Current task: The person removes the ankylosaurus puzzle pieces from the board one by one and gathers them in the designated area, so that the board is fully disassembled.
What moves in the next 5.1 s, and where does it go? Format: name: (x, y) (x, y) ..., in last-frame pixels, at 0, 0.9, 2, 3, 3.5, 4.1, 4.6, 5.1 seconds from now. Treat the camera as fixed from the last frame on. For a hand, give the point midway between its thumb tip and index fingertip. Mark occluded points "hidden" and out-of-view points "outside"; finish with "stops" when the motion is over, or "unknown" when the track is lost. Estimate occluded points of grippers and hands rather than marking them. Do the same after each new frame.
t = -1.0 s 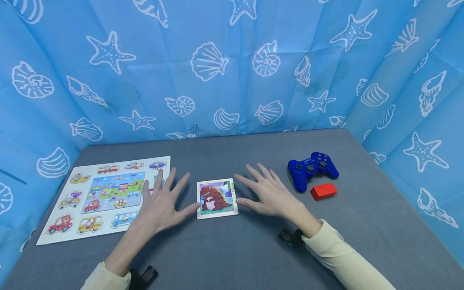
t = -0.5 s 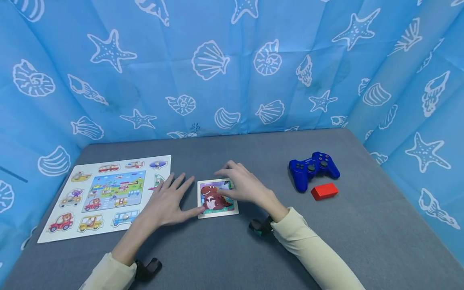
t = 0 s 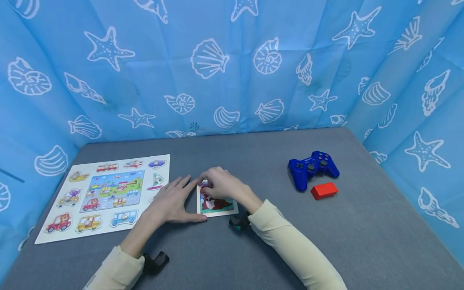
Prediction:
purple dinosaur-head corner puzzle piece: (205, 185) (205, 185) (203, 185) (205, 185) (204, 186) (205, 186) (206, 185) (216, 182)
right hand: (205, 186) (205, 186) (205, 188) (207, 188) (208, 187) (208, 186) (208, 185) (219, 182)

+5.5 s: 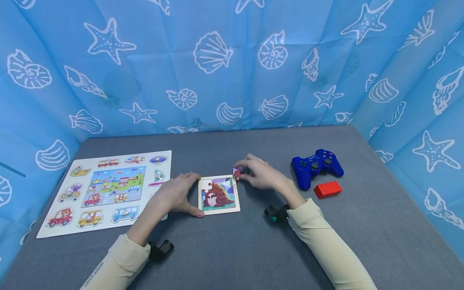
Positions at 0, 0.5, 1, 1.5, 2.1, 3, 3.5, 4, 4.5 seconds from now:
right hand: (242, 173) (248, 174) (248, 175) (246, 174) (235, 174) (215, 184) (214, 187) stops

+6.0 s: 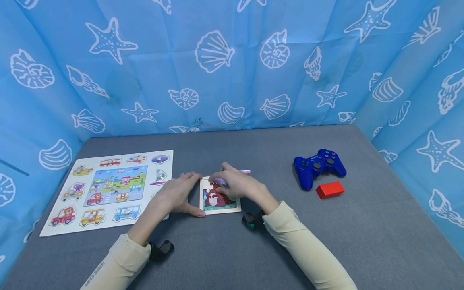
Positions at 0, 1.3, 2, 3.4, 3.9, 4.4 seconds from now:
purple and brown edge puzzle piece: (218, 182) (219, 183) (219, 184) (233, 181) (252, 174) (259, 173)
right hand: (217, 188) (219, 187) (218, 187) (233, 183) (250, 177) (260, 175)

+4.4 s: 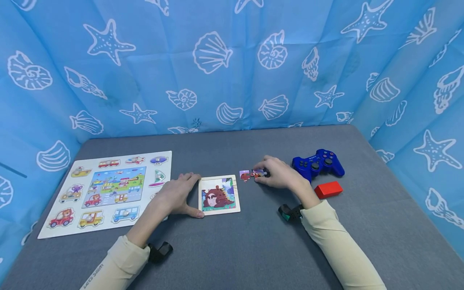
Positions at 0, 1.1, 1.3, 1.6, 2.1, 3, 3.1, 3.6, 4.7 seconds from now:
right hand: (259, 175) (250, 173) (244, 174) (236, 177) (227, 186) (227, 189) (227, 189) (226, 187) (229, 183)

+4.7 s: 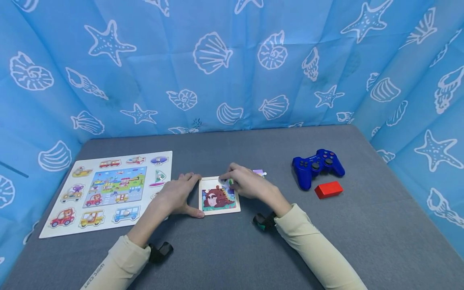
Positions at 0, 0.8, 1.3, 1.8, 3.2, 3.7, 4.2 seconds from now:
purple and green corner puzzle piece: (230, 183) (236, 176) (260, 170) (270, 172) stops
right hand: (229, 183) (239, 174) (262, 169) (274, 172) (261, 171) (241, 174) (222, 182)

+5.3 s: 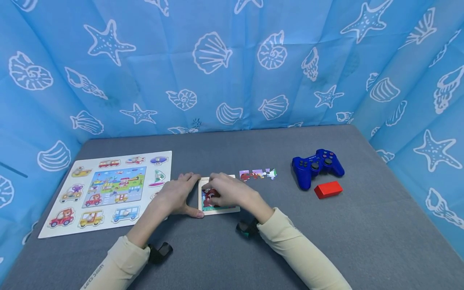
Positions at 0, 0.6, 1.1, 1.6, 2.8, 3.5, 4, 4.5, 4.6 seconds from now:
blue and brown edge puzzle piece: (207, 193) (207, 194) (207, 194) (207, 194) (216, 190) (234, 189) (246, 186) stops
right hand: (209, 197) (209, 197) (209, 196) (209, 196) (219, 192) (237, 189) (248, 188) stops

